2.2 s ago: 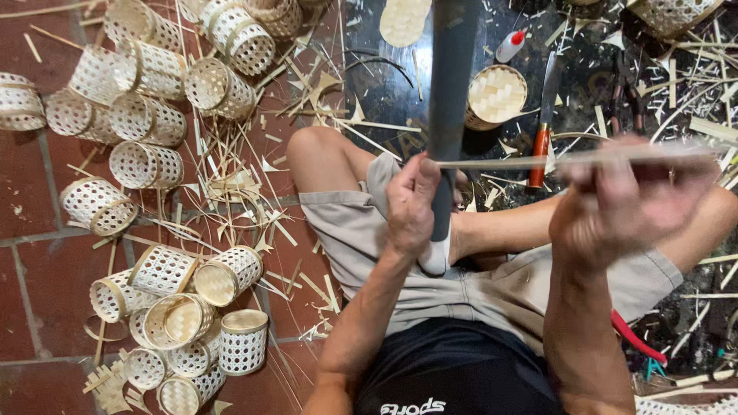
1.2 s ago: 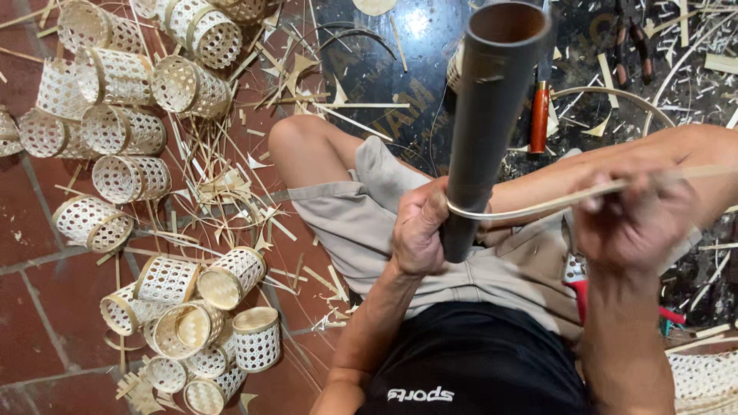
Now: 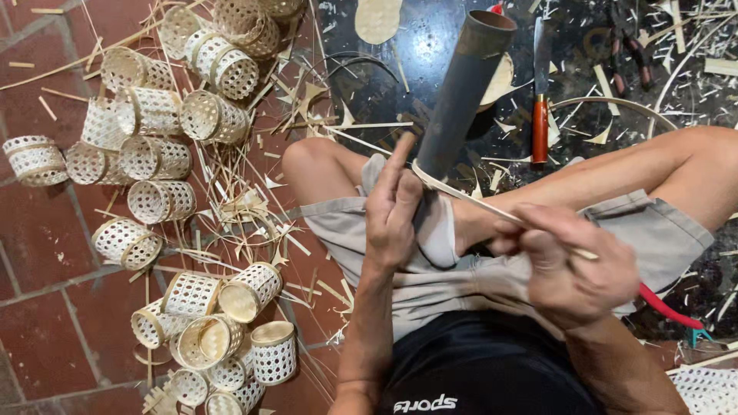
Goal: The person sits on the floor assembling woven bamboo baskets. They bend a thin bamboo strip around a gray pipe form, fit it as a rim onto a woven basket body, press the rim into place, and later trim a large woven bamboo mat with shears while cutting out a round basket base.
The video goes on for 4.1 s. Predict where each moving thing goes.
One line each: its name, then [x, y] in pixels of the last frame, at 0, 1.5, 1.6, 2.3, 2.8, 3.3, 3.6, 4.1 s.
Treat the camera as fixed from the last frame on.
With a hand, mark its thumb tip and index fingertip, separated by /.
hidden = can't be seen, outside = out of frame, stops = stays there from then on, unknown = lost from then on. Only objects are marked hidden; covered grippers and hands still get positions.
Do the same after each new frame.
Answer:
gray pipe: [455, 115] [526, 177] [511, 202] [376, 201] [292, 229] [314, 246] stops
thin bamboo strip: [467, 199] [469, 230] [462, 245] [439, 206] [444, 229] [409, 200] [432, 174] [396, 171]
dark-handled snips: [626, 48] [626, 48] [626, 48] [626, 48] [626, 48] [626, 48] [600, 99] [557, 180]
left hand: [416, 176]/[412, 142] [449, 223]/[475, 210] [447, 229]/[476, 239] [344, 239]/[367, 221] [291, 241]/[281, 236] [395, 201]/[407, 199] [424, 181]/[429, 169] [451, 194]/[450, 183]
right hand: [529, 231]/[524, 208] [489, 241]/[502, 202] [482, 262]/[490, 209] [449, 179]/[441, 175] [439, 191]/[425, 208] [518, 155]/[512, 149] [598, 92]/[616, 57] [572, 203]/[561, 181]

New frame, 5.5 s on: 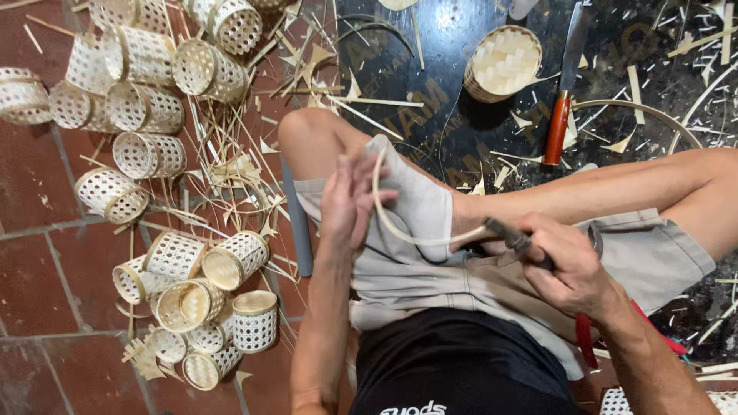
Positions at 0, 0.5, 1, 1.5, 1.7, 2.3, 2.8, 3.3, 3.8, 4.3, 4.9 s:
thin bamboo strip: [394, 228] [392, 151] [388, 163] [410, 143] [416, 144] [452, 137] [485, 107] [484, 75] stops
dark-handled snips: [519, 242] [541, 204] [482, 230] [477, 213] [527, 173] [676, 55] [676, 55] [676, 55] [676, 55] [676, 55] hidden
left hand: [342, 158]/[360, 148] [393, 181]/[403, 169] [435, 206]/[434, 206] [409, 189]/[408, 190] [333, 156]/[346, 149] [359, 127]/[379, 129] [463, 144]/[470, 127] [459, 131]/[468, 119] [468, 126]/[471, 115] [468, 116]/[482, 99] [466, 108]/[479, 91]
right hand: [531, 257]/[536, 259] [545, 227]/[547, 213] [503, 258]/[500, 252] [513, 242]/[505, 235] [618, 113]/[613, 91] [586, 96]/[562, 92] [522, 141]/[517, 125] [494, 121]/[496, 111] [489, 116]/[494, 110] stops

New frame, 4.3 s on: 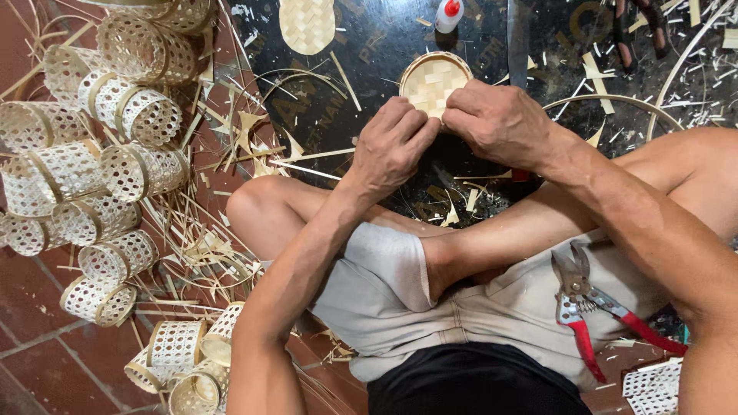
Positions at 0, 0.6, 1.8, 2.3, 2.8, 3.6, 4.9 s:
left hand: [426, 137]/[435, 119] [421, 131]/[428, 114] [428, 123]/[432, 109] [425, 120]/[422, 114] [431, 117]/[426, 111] [417, 117]/[413, 108] [435, 115]/[436, 106]
right hand: [452, 125]/[454, 119] [449, 124]/[456, 121] [444, 120]/[462, 123] [437, 116]/[450, 116] [440, 117]/[449, 114] [442, 112]/[455, 110] [456, 117]/[459, 112]

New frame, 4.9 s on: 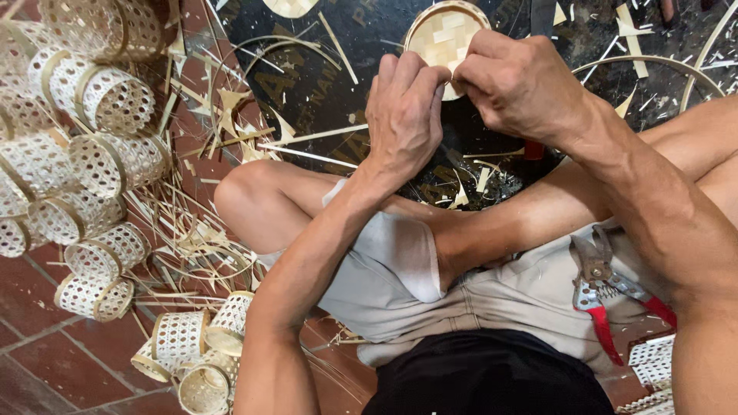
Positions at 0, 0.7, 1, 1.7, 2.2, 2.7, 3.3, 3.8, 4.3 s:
woven bamboo basket: [447, 47] [446, 47] [448, 48] [449, 54] [442, 55] [439, 49] [441, 72] [415, 54] [419, 36]
knife with orange-red handle: [542, 25] [542, 25] [542, 25] [542, 25] [542, 25] [542, 25] [542, 25] [531, 46] [555, 50]
left hand: [442, 83]/[444, 73] [440, 82]/[443, 72] [439, 87]/[446, 76] [439, 109]/[446, 95] [436, 99]/[432, 91] [435, 92]/[425, 85] [418, 101]/[413, 94] [421, 95]/[404, 88] [448, 72]/outside
right hand: [464, 85]/[469, 79] [460, 83]/[469, 80] [458, 87]/[466, 81] [476, 104]/[458, 93] [470, 100]/[465, 95] [452, 90]/[464, 109] [481, 68]/[482, 60] [500, 79]/[533, 66] [533, 85]/[547, 54]

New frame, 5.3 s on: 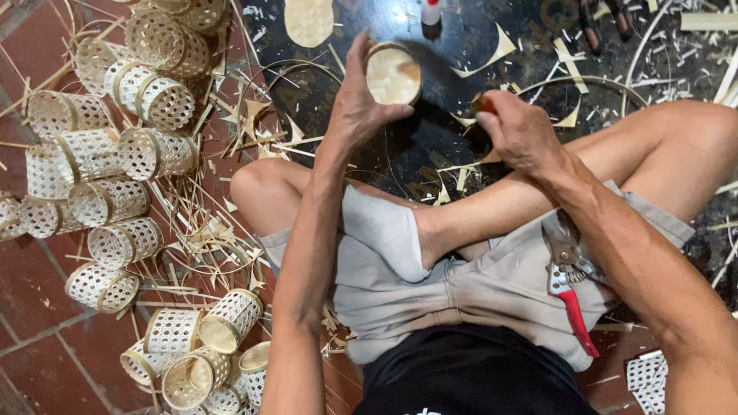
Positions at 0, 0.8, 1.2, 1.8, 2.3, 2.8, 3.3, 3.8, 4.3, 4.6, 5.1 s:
woven bamboo basket: [392, 76] [393, 76] [393, 72] [403, 66] [407, 70] [412, 66] [424, 53] [418, 63] [422, 136] [425, 160] [429, 166]
knife with orange-red handle: [459, 92] [497, 137] [497, 137] [460, 56] [435, 63] [426, 74] [412, 104] [498, 75] [483, 112] stops
left hand: [411, 113]/[366, 34] [408, 112]/[396, 112] [407, 108]/[398, 104] [416, 98]/[380, 62] [399, 88]/[368, 47] [409, 85]/[381, 44] [427, 96]/[401, 49] [400, 35]/[395, 31] [411, 116]/[404, 117] [413, 141]/[404, 139] [416, 200]/[403, 188]
right hand: [482, 111]/[489, 100] [419, 104]/[425, 94] [435, 87]/[438, 71] [479, 93]/[488, 75] [470, 89]/[476, 67] [465, 98]/[469, 70] [454, 117]/[458, 94] [532, 85]/[533, 76] [438, 121]/[444, 115] [441, 145]/[446, 137] [464, 190]/[468, 175]

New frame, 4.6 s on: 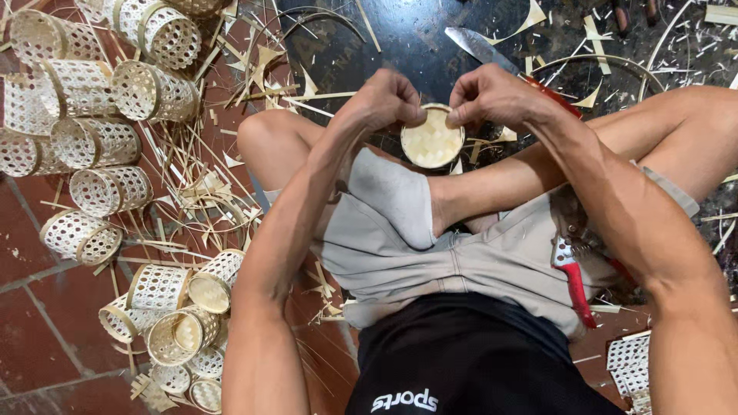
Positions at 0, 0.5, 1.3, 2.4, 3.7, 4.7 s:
woven bamboo basket: [432, 136] [440, 139] [439, 171] [441, 174] [439, 178] [460, 156]
left hand: [423, 115]/[414, 112] [425, 172]/[413, 159] [434, 221]/[442, 204] [431, 225]/[433, 200] [442, 230]/[444, 216] [421, 156]/[429, 146]
right hand: [450, 122]/[456, 115] [472, 167]/[478, 152] [471, 215]/[473, 198] [479, 207]/[481, 200] [468, 220]/[466, 211] [490, 155]/[496, 144]

